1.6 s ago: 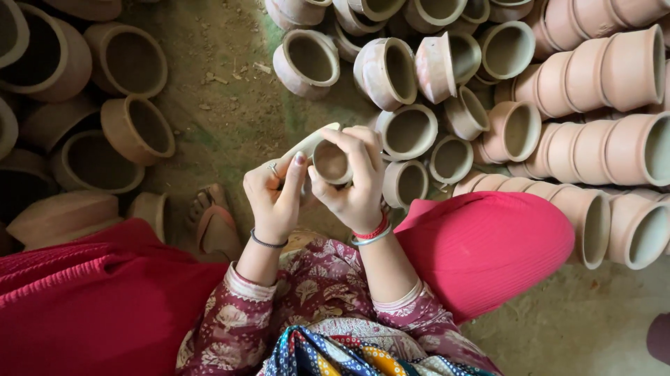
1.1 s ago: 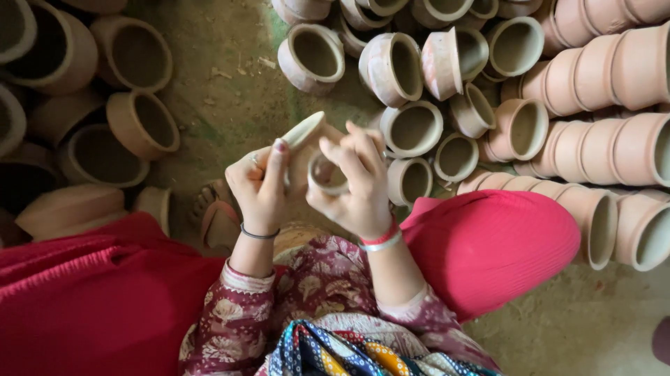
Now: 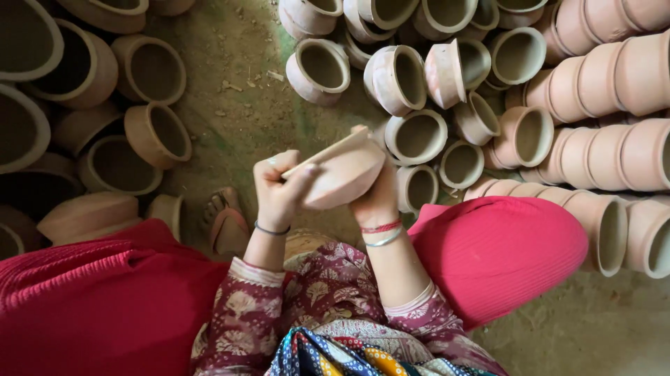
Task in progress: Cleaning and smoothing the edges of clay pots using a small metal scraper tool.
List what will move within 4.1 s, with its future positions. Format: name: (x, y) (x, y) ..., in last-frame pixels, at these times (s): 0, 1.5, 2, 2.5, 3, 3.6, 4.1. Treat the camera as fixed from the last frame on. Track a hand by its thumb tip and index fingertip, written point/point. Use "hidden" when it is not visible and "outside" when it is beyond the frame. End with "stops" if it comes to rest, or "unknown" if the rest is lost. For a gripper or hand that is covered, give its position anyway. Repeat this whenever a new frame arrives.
clay pot with pale rim: (337, 170) (319, 168) (311, 166) (338, 130) (326, 179) (319, 182) (328, 180)
metal ring scraper: hidden (342, 189) (364, 163) (364, 150) (365, 135) (335, 162) (363, 146)
left hand: (308, 163)/(301, 182) (272, 149)/(282, 187) (253, 134)/(276, 155) (330, 174)/(333, 164) (283, 160)/(289, 188) (295, 185)/(312, 171) (298, 165)/(304, 188)
right hand: (378, 144)/(358, 133) (321, 194)/(339, 159) (345, 171)/(351, 145) (368, 148)/(344, 134) (373, 145)/(363, 104) (320, 184)/(326, 134) (358, 170)/(348, 121)

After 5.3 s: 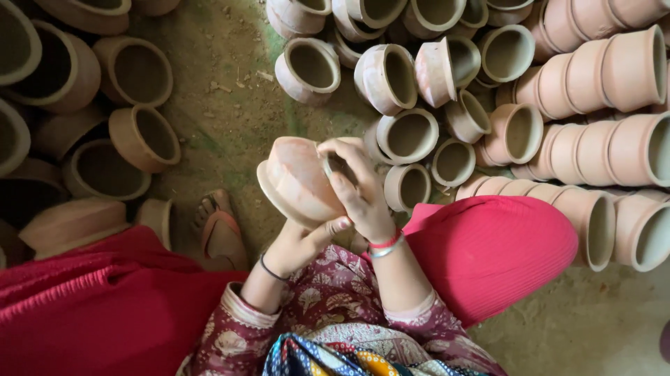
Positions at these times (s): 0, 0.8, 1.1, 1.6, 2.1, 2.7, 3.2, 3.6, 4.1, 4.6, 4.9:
clay pot with pale rim: (299, 182) (306, 189) (304, 190) (301, 194) (308, 199) (303, 189) (298, 194) (307, 195) (318, 182) (295, 181) (265, 162)
metal ring scraper: (339, 170) (352, 155) (361, 183) (348, 179) (337, 167) (350, 157) (353, 194) (338, 165) (373, 153) (355, 159) (348, 169)
left hand: (340, 225)/(344, 197) (307, 238)/(316, 173) (292, 243)/(313, 154) (338, 246)/(332, 190) (337, 241)/(349, 224) (284, 226)/(306, 177) (301, 240)/(318, 195) (332, 242)/(341, 222) (252, 180)/(280, 161) (240, 174)/(269, 156) (227, 177)/(244, 154)
right hand: (334, 178)/(326, 151) (366, 152)/(340, 131) (362, 202)/(349, 158) (345, 192)/(338, 164) (334, 170)/(326, 163) (361, 159)/(341, 138) (348, 211)/(340, 175) (342, 165)/(330, 149) (391, 147)/(360, 133) (370, 173)/(355, 135) (361, 185)/(351, 142)

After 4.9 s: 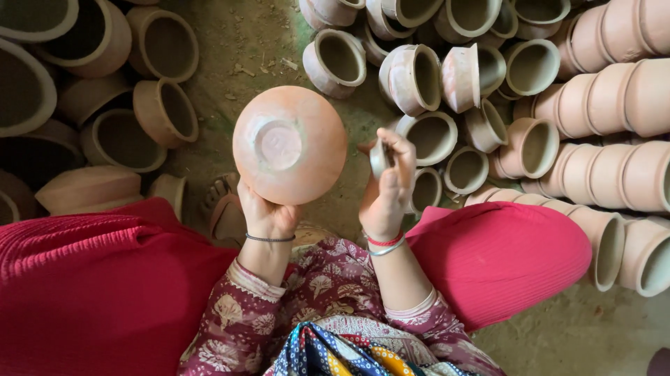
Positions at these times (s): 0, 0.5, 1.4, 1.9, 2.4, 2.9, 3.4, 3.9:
clay pot with pale rim: (290, 144) (311, 160) (345, 188) (335, 174) (322, 177) (316, 181) (314, 183) (318, 178)
metal ring scraper: (380, 159) (364, 181) (386, 154) (374, 186) (363, 191) (355, 195) (340, 203) (363, 149)
left hand: (251, 154)/(270, 133) (260, 157)/(281, 139) (328, 179)/(328, 195) (323, 214)/(327, 179) (315, 205)/(316, 179) (296, 185)/(313, 174) (289, 175)/(311, 170) (297, 161)/(318, 170)
right hand: (394, 175)/(385, 133) (343, 196)/(374, 155) (385, 160)/(391, 138) (371, 190)/(370, 155) (343, 208)/(347, 168) (332, 209)/(340, 172) (318, 214)/(328, 177) (365, 153)/(355, 137)

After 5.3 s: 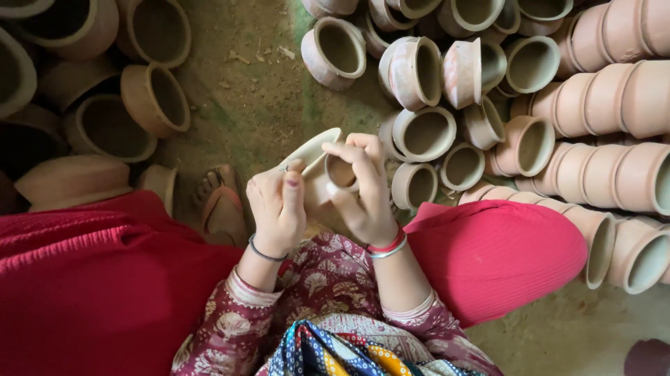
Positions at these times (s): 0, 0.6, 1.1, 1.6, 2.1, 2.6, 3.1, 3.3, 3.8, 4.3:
clay pot with pale rim: (316, 175) (310, 168) (330, 161) (339, 141) (323, 156) (318, 174) (322, 181) (322, 182) (328, 188) (356, 192)
metal ring scraper: (341, 170) (336, 185) (369, 140) (368, 152) (367, 166) (365, 184) (359, 184) (362, 191) (348, 194) (435, 181)
left hand: (298, 171)/(305, 176) (300, 159)/(307, 171) (309, 160)/(326, 168) (348, 185)/(342, 175) (308, 168)/(303, 183) (302, 165)/(293, 197) (306, 161)/(294, 194) (307, 167)/(300, 186) (319, 172)/(320, 174) (316, 183)/(317, 190)
right hand: (330, 186)/(332, 146) (313, 195)/(332, 162) (367, 143)/(365, 133) (363, 154)/(337, 136) (375, 142)/(357, 134) (345, 191)/(357, 168) (340, 194)/(351, 169) (345, 205)/(350, 176) (324, 200)/(336, 175) (429, 194)/(415, 167)

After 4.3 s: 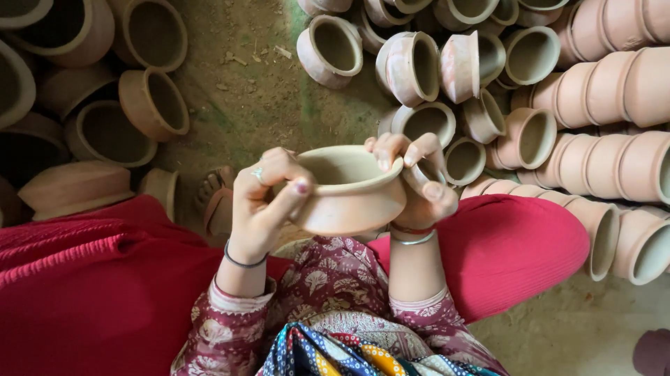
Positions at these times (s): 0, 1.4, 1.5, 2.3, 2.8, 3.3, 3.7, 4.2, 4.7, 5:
clay pot with pale rim: (345, 190) (314, 174) (314, 171) (312, 159) (315, 164) (315, 163) (330, 171) (313, 167) (323, 162) (326, 159)
metal ring scraper: (424, 175) (384, 186) (399, 150) (370, 176) (384, 165) (347, 195) (334, 219) (324, 218) (318, 203) (324, 188)
left hand: (305, 182)/(307, 189) (293, 170)/(286, 188) (306, 185)/(293, 204) (283, 190)/(269, 130) (289, 191)/(280, 132) (287, 163)/(282, 129) (265, 158)/(287, 123) (288, 157)/(286, 128) (297, 158)/(294, 131) (299, 160)/(296, 132)
right hand: (418, 189)/(403, 163) (348, 186)/(357, 169) (380, 150)/(380, 143) (357, 170)/(380, 155) (370, 162)/(390, 145) (330, 200)/(352, 173) (319, 212)/(336, 194) (307, 226)/(316, 201) (299, 206)/(310, 182) (304, 187)/(320, 167)

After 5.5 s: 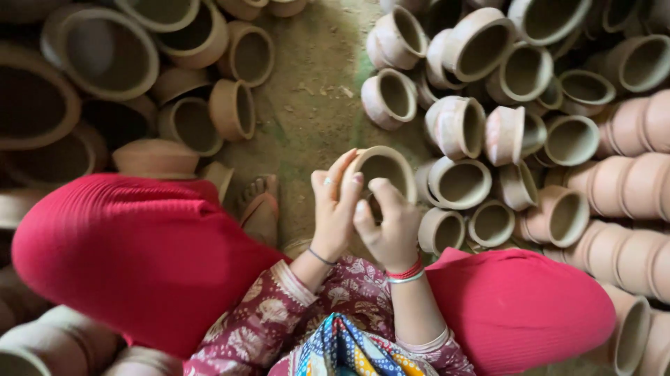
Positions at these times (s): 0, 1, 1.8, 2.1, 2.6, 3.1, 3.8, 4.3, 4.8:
clay pot with pale rim: (379, 183) (192, 87) (174, 82) (220, 128) stops
metal ring scraper: (374, 209) (383, 170) (374, 174) (362, 182) hidden hidden (514, 179) (431, 227) (410, 232)
small terracotta clay pot: (231, 110) (231, 110) (231, 110) (231, 110) (231, 110) (231, 110) (231, 110) (268, 106) (282, 109)
left hand: (356, 177)/(351, 151) (185, 76)/(172, 41) (150, 50)/(146, 38) (222, 46)/(216, 31) (295, 81)/(294, 72) (238, 71)/(240, 66) (248, 80)/(249, 76) (294, 113)/(290, 101) (302, 129)/(299, 89)
right hand: (359, 203)/(365, 193) (371, 168)/(378, 152) (364, 174)/(370, 157) (354, 181)/(356, 162) outside outside (542, 135)/(520, 154) (452, 203)/(442, 207) (421, 209)/(415, 207)

